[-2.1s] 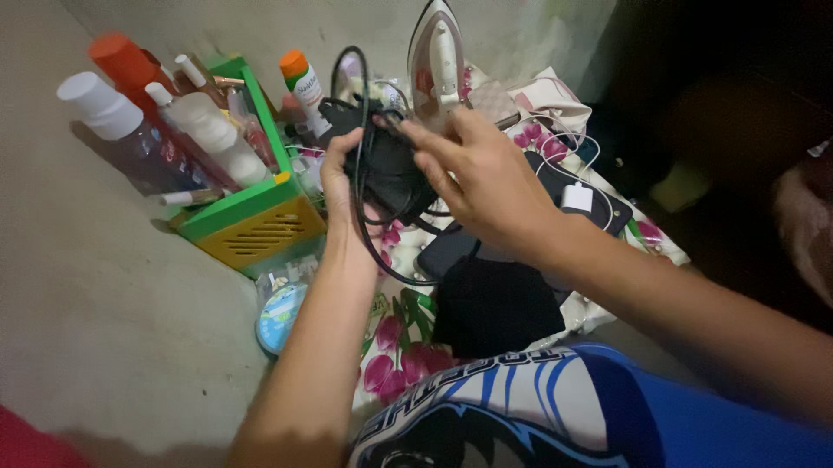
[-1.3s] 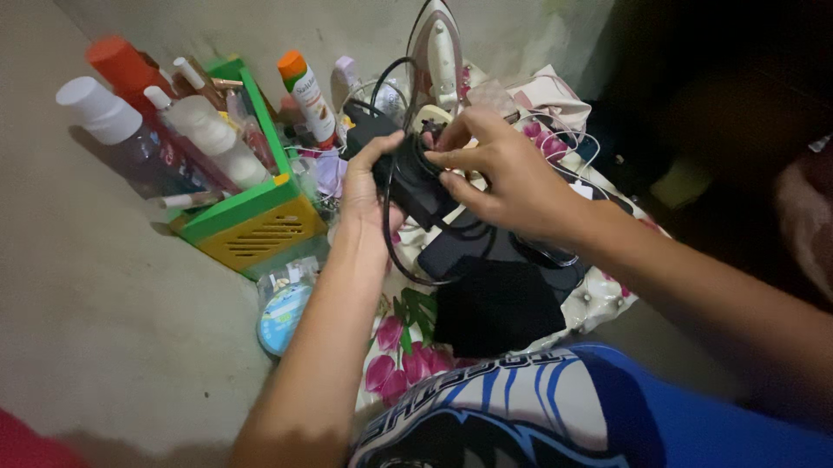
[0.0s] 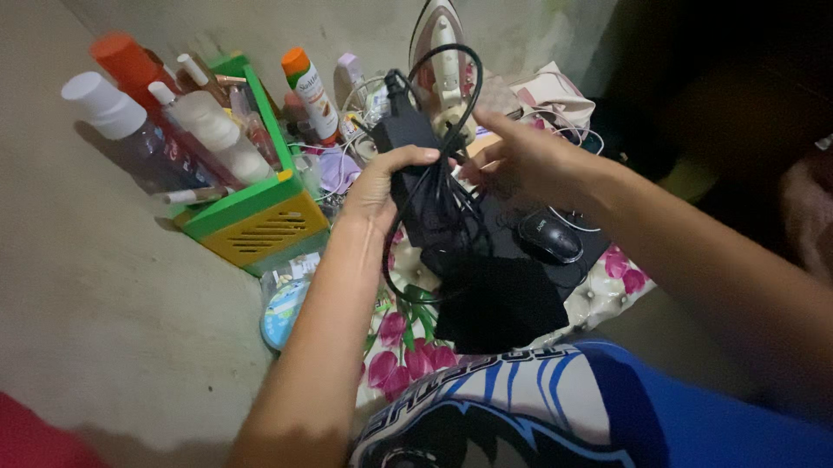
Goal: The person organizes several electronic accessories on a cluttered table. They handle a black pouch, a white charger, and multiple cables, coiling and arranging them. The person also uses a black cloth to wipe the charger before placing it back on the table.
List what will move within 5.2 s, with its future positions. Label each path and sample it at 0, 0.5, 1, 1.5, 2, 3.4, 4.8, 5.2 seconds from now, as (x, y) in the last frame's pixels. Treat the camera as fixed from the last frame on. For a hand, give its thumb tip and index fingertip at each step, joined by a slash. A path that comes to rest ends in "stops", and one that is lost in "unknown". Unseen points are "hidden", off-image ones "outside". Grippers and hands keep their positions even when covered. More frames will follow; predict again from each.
black power adapter with cable: (422, 175) (444, 176) (438, 175) (430, 170) (439, 151) (557, 112) (574, 178) (578, 144)
black cloth: (501, 308) (501, 308) (501, 308) (501, 308) (501, 308) (501, 308) (501, 308) (504, 290)
left hand: (426, 155)/(438, 152) (450, 153)/(457, 136) (442, 151)/(453, 153) (413, 93)/(444, 120) (450, 118)/(458, 119) (483, 106)/(491, 118) (452, 149)/(478, 163) (502, 313)/(495, 241)
right hand: (488, 116)/(473, 170) (463, 118)/(456, 149) (470, 169)/(461, 165) (472, 145)/(467, 102) (424, 196)/(439, 128) (536, 136)/(543, 106) (554, 195)/(543, 168) (560, 149)/(549, 146)

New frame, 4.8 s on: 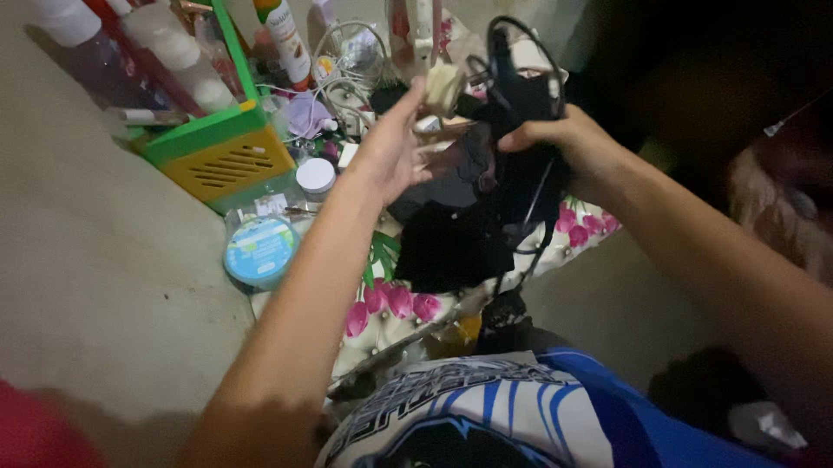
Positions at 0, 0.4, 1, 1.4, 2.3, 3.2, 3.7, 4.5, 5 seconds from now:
black power adapter with cable: hidden hidden (434, 31) (373, 139) (364, 221) (358, 253) stops
black cloth: (449, 247) (454, 247) (350, 138) (386, 207) (370, 248) (393, 256) (391, 258) (361, 248) (374, 230)
white charger with cable: (530, 158) (530, 158) (530, 158) (530, 158) (530, 158) (537, 164) (540, 166) (519, 204) (520, 199)
black laptop: (469, 189) (469, 189) (469, 189) (469, 189) (469, 189) (469, 189) (469, 189) (446, 227) (444, 231)
left hand: (413, 98)/(440, 118) (453, 272)/(453, 202) (355, 139)/(348, 123) (403, 149)/(413, 148) (403, 214)/(391, 197) (419, 203)/(412, 216) (422, 196)/(419, 206) (402, 192)/(383, 194) (416, 171)/(372, 132)
right hand: (505, 149)/(501, 125) (517, 104)/(508, 102) (494, 116)/(502, 83) (422, 182)/(435, 151) (415, 234)/(426, 193) (479, 145)/(485, 144) (532, 166)/(559, 166) (520, 198)/(538, 208) (507, 196)/(541, 197)

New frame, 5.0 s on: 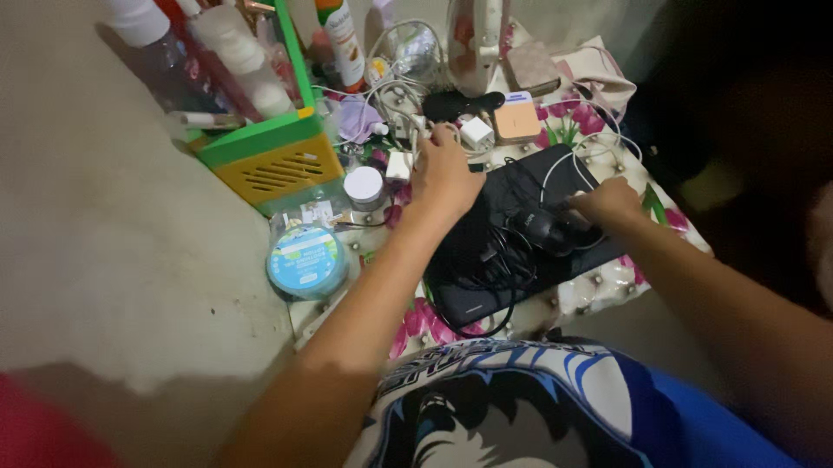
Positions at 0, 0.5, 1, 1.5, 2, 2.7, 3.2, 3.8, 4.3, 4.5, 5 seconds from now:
black cloth: (462, 234) (448, 224) stops
white charger with cable: (579, 205) (569, 114) (477, 98) (383, 72) (371, 69) (407, 82) (446, 93) (445, 115) (449, 108) (439, 102) (455, 109)
left hand: (483, 172)/(440, 130) (526, 104)/(511, 96) (469, 93)/(477, 89) (368, 66)/(382, 64) (304, 8)/(369, 40) (389, 24)/(402, 41) (450, 46)/(464, 62) (454, 55)/(474, 80) (461, 90)/(469, 92) (438, 76)/(448, 84) (456, 72)/(474, 94)
right hand: (566, 202)/(602, 205) (572, 110)/(571, 110) (518, 99)/(508, 73) (566, 137)/(557, 134) (586, 150)/(581, 138) (427, 115)/(423, 118) (474, 48)/(468, 48) (473, 64)/(469, 64) (487, 74)/(486, 83) (490, 115)/(482, 148) (506, 106)/(496, 113)

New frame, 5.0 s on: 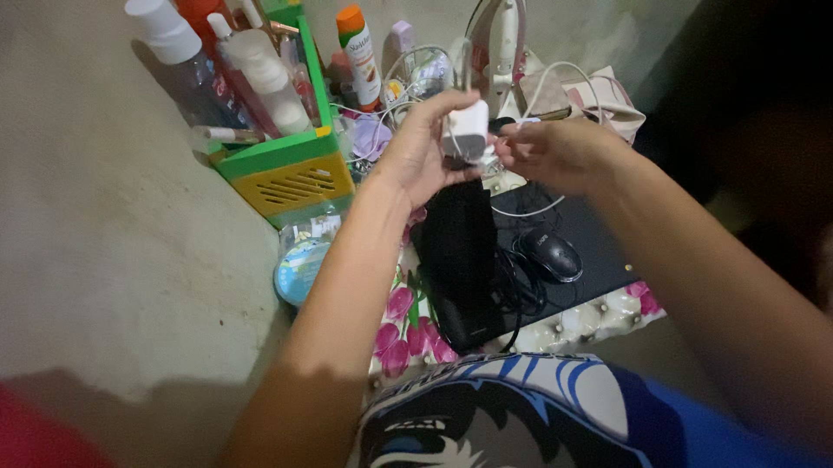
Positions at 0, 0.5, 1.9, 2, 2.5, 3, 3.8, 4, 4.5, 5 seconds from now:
white charger with cable: (465, 130) (427, 108) (439, 158) (439, 154) (439, 129) (476, 146) (496, 148) (490, 150) (481, 143) (485, 161)
left hand: (466, 97)/(482, 117) (424, 76)/(439, 87) (434, 118)/(452, 132) (436, 110)/(456, 129) (409, 92)/(441, 103) (471, 111)/(492, 132) (519, 173)/(513, 144) (513, 175)/(508, 142) (500, 161)/(497, 156) (507, 192)/(503, 188)
right hand: (513, 129)/(503, 135) (536, 153)/(528, 158) (474, 124)/(455, 118) (473, 130)/(457, 120) (475, 147)/(472, 158) (504, 178)/(494, 183) (532, 164)/(520, 173) (526, 151)/(511, 159) (525, 133)/(509, 139) (539, 127)/(531, 125)

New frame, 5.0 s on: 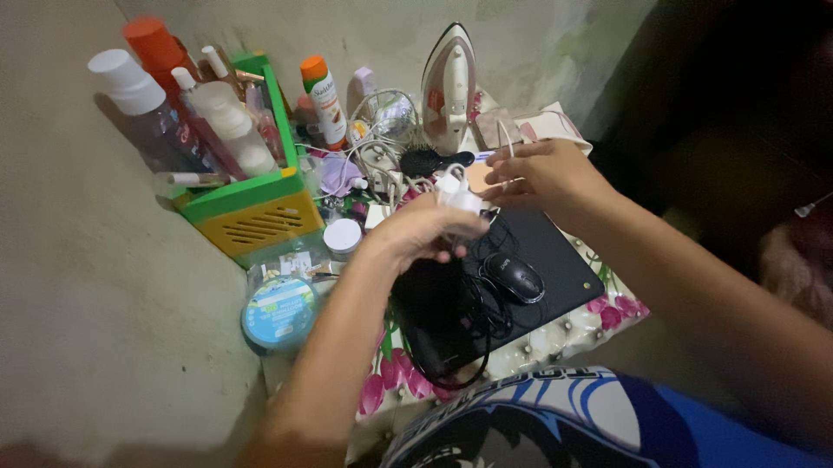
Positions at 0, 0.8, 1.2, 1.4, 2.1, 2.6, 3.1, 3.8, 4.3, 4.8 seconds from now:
white charger with cable: (457, 199) (438, 179) (430, 170) (422, 183) (412, 171) (422, 171) (404, 168) (386, 170) (400, 186) (431, 216)
left hand: (480, 227)/(475, 223) (433, 176)/(454, 181) (432, 167)/(418, 161) (425, 183)/(408, 187) (415, 170)/(405, 151) (424, 173)/(410, 157) (385, 158)/(395, 162) (369, 162)/(385, 157) (386, 159)/(403, 165) (426, 172)/(452, 195)
right hand: (503, 168)/(496, 165) (457, 196)/(457, 175) (464, 172)/(463, 170) (477, 170)/(468, 160) (467, 192)/(445, 167) (463, 170)/(455, 167) (446, 198)/(437, 193) (440, 210)/(445, 234) (446, 225)/(452, 223) (472, 214)/(462, 194)

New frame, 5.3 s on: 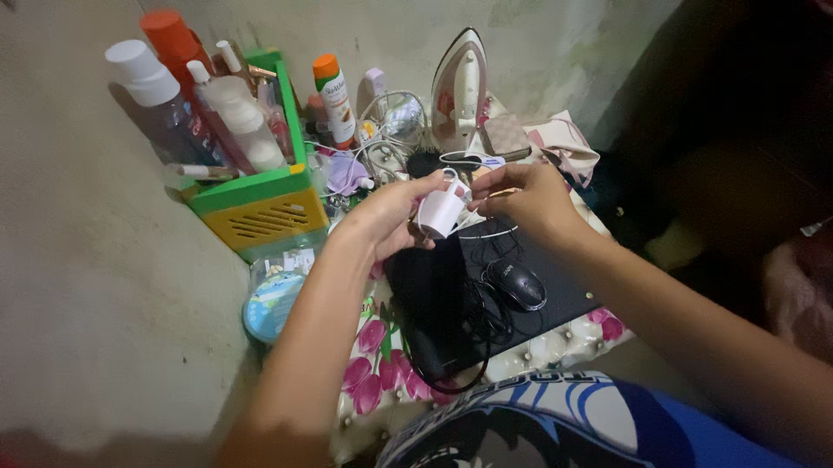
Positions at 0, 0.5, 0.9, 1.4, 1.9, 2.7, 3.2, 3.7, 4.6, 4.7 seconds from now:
white charger with cable: (441, 212) (451, 241) (440, 238) (412, 199) (398, 172) (413, 158) (426, 181) (439, 213) (411, 178) (408, 174)
left hand: (437, 175)/(454, 195) (465, 219)/(463, 219) (468, 223)/(450, 242) (412, 171)/(424, 186) (368, 150)/(400, 150) (382, 146)/(419, 140) (415, 163)/(446, 172) (439, 184)/(453, 211) (426, 179)/(412, 162) (422, 171)/(405, 160)
right hand: (480, 207)/(473, 192) (488, 182)/(486, 170) (476, 189)/(468, 180) (453, 193)/(440, 186) (435, 189)/(422, 181) (447, 190)/(435, 196) (461, 192)/(446, 197) (485, 178)/(473, 180) (476, 155)/(464, 159) (471, 158)/(460, 159)

